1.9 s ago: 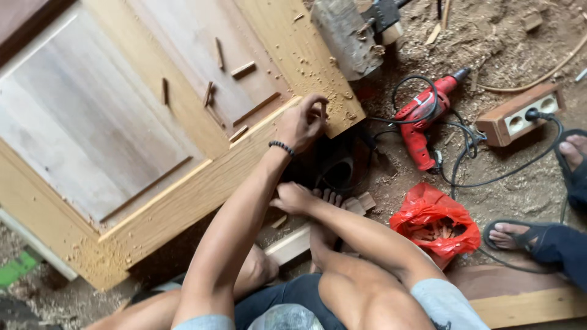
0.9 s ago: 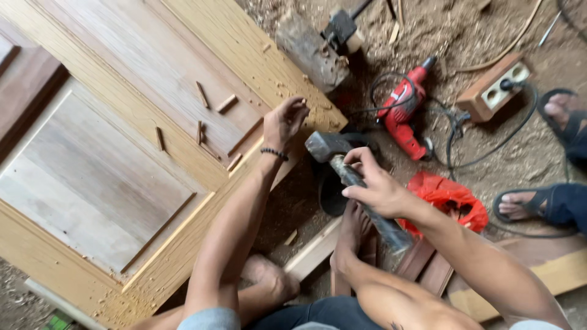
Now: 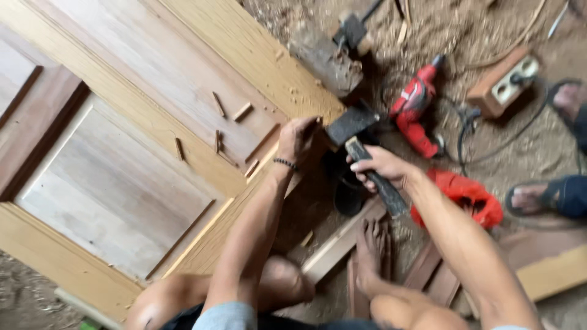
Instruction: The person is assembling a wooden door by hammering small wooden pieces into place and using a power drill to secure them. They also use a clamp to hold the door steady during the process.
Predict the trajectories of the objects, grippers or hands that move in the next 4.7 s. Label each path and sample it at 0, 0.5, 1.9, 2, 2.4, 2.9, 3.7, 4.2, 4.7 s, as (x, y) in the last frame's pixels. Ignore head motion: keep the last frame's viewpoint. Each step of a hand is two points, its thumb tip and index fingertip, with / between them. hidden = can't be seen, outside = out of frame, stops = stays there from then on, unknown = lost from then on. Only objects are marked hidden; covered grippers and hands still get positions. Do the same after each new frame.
black-handled hatchet: (356, 147) (356, 137) (338, 137) (336, 135) (392, 140) (517, 206) (338, 129) (336, 131) (337, 138)
left hand: (322, 128)/(323, 120) (325, 137)/(323, 124) (327, 141)/(322, 135) (326, 139)/(321, 135) (323, 169)/(289, 139) (293, 166)/(285, 140) stops
right hand: (354, 174)/(351, 166) (363, 163)/(364, 151) (349, 159)/(351, 144) (351, 160)/(350, 142) (355, 162)/(359, 150) (457, 209)/(453, 179) (349, 157)/(359, 150) (344, 161)/(358, 148) (348, 159)/(362, 154)

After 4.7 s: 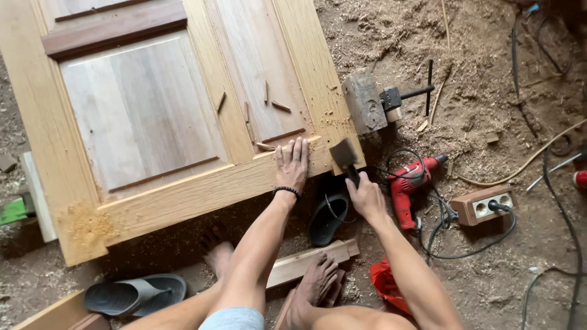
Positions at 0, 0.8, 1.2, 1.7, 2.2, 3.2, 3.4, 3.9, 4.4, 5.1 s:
black-handled hatchet: (347, 162) (342, 154) (341, 144) (348, 149) (350, 147) (350, 146) (358, 133) (339, 138) (339, 144) (365, 140)
small wooden peg: (265, 147) (267, 152) (308, 138) (327, 132) (328, 134) hidden hidden hidden hidden hidden
left hand: (295, 171)/(306, 145) (269, 156)/(267, 152) (315, 149)/(312, 135) (327, 141)/(330, 134) (330, 141)/(332, 136) (310, 159)/(303, 143) (308, 160)/(303, 144) (309, 159)/(302, 144) (307, 160)/(301, 144) (281, 125)/(286, 119)
right hand: (348, 183)/(359, 187) (343, 177)/(354, 180) (342, 167)/(350, 170) (348, 171)/(354, 173) (348, 173)/(352, 178) (349, 172)/(355, 171) (356, 167)/(358, 168) (348, 172)/(355, 177) (344, 175)/(355, 182) (359, 174)/(365, 180)

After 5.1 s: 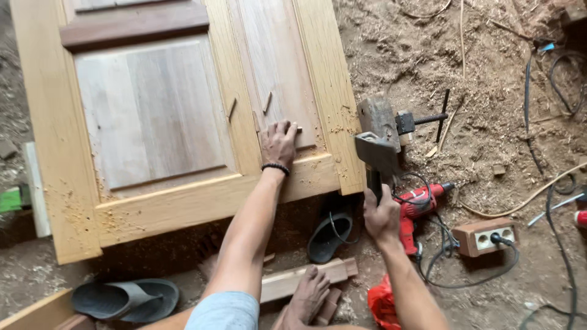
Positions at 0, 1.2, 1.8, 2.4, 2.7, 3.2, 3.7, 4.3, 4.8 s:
black-handled hatchet: (376, 160) (182, 168) (133, 197) (131, 199) (69, 206) (80, 205) (89, 210) (80, 207) (66, 206)
small wooden peg: (295, 129) (135, 192) (98, 213) (96, 211) (103, 206) (101, 209) (115, 209) (109, 208) (111, 210)
left hand: (292, 135)/(297, 130) (146, 191)/(126, 190) (93, 210)/(87, 204) (91, 214)/(88, 211) (100, 211)/(96, 208) (93, 215)/(89, 212) (103, 213)/(97, 209) (97, 215)/(93, 215) (80, 237)/(72, 230)
right hand: (367, 194)/(372, 200) (194, 209)/(205, 214) (161, 234)/(183, 227) (158, 236)/(180, 230) (110, 240)/(124, 240) (116, 237)/(130, 231) (127, 235)/(138, 221) (130, 226)/(140, 217) (116, 223)/(124, 215)

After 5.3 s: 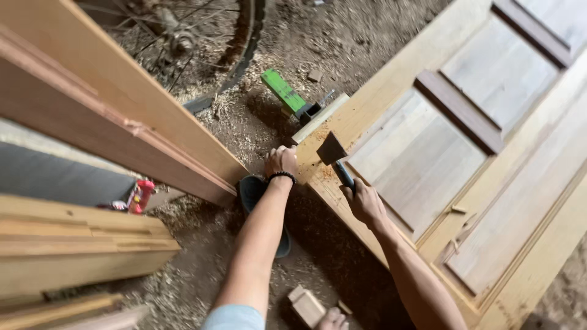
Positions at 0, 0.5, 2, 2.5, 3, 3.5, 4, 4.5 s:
black-handled hatchet: (336, 158) (335, 167) (430, 174) (356, 162) (387, 236) (439, 291) (374, 204) (336, 181)
small wooden peg: (459, 210) (459, 210) (459, 210) (459, 210) (459, 210) (478, 243) (367, 182) (306, 165)
left hand: (294, 158)/(291, 157) (297, 152)/(292, 157) (294, 156)/(294, 161) (294, 155)/(294, 157) (361, 194)/(364, 185) (465, 245)/(463, 238) (369, 184)/(368, 180) (316, 167)/(311, 161)
right hand: (346, 193)/(353, 195) (337, 200)/(344, 204) (383, 182)/(373, 198) (348, 193)/(353, 189) (390, 272)/(398, 274) (423, 317)/(423, 328) (369, 240)/(374, 248) (346, 218)/(352, 218)

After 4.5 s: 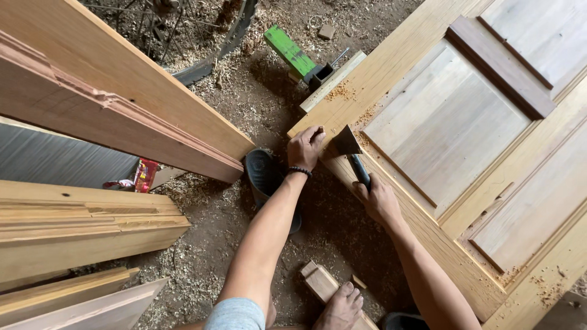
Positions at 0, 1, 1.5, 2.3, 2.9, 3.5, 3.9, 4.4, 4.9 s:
black-handled hatchet: (349, 151) (347, 132) (347, 140) (354, 115) (375, 122) (380, 111) (340, 130) (343, 129) (341, 133)
left hand: (328, 136)/(323, 129) (329, 139)/(326, 133) (331, 139)/(329, 134) (298, 135)/(297, 128) (296, 131)/(296, 131) (294, 129)/(296, 134) (295, 137)/(298, 141) stops
right hand: (359, 191)/(367, 191) (354, 175)/(363, 174) (350, 181)/(361, 180) (362, 163)/(362, 164) (381, 168)/(379, 167) (382, 160)/(380, 166) (354, 173)/(364, 175) (347, 171)/(355, 171) (356, 171)/(365, 174)

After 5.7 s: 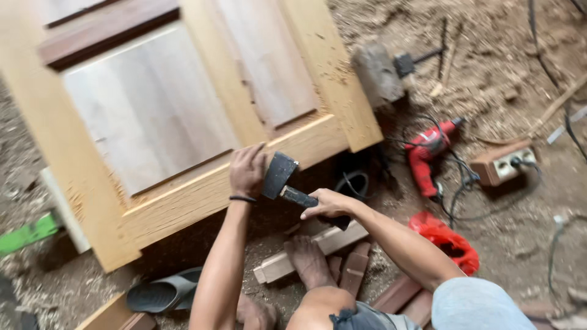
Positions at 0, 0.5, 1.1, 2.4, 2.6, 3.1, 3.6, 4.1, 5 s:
black-handled hatchet: (289, 188) (323, 198) (323, 198) (323, 198) (323, 198) (323, 198) hidden hidden hidden
red power drill: hidden (442, 151) (436, 148) (416, 166) (357, 125) (3, 7) outside outside outside
left hand: (264, 157)/(265, 147) (347, 200)/(354, 186) (374, 173)/(382, 155) (401, 171)/(418, 137) (364, 132)/(351, 102) outside outside outside outside
right hand: (304, 223)/(312, 219) (393, 181)/(394, 194) (405, 175)/(431, 161) (432, 227)/(436, 219) (387, 177)/(394, 174) (74, 73)/(108, 68) outside outside outside

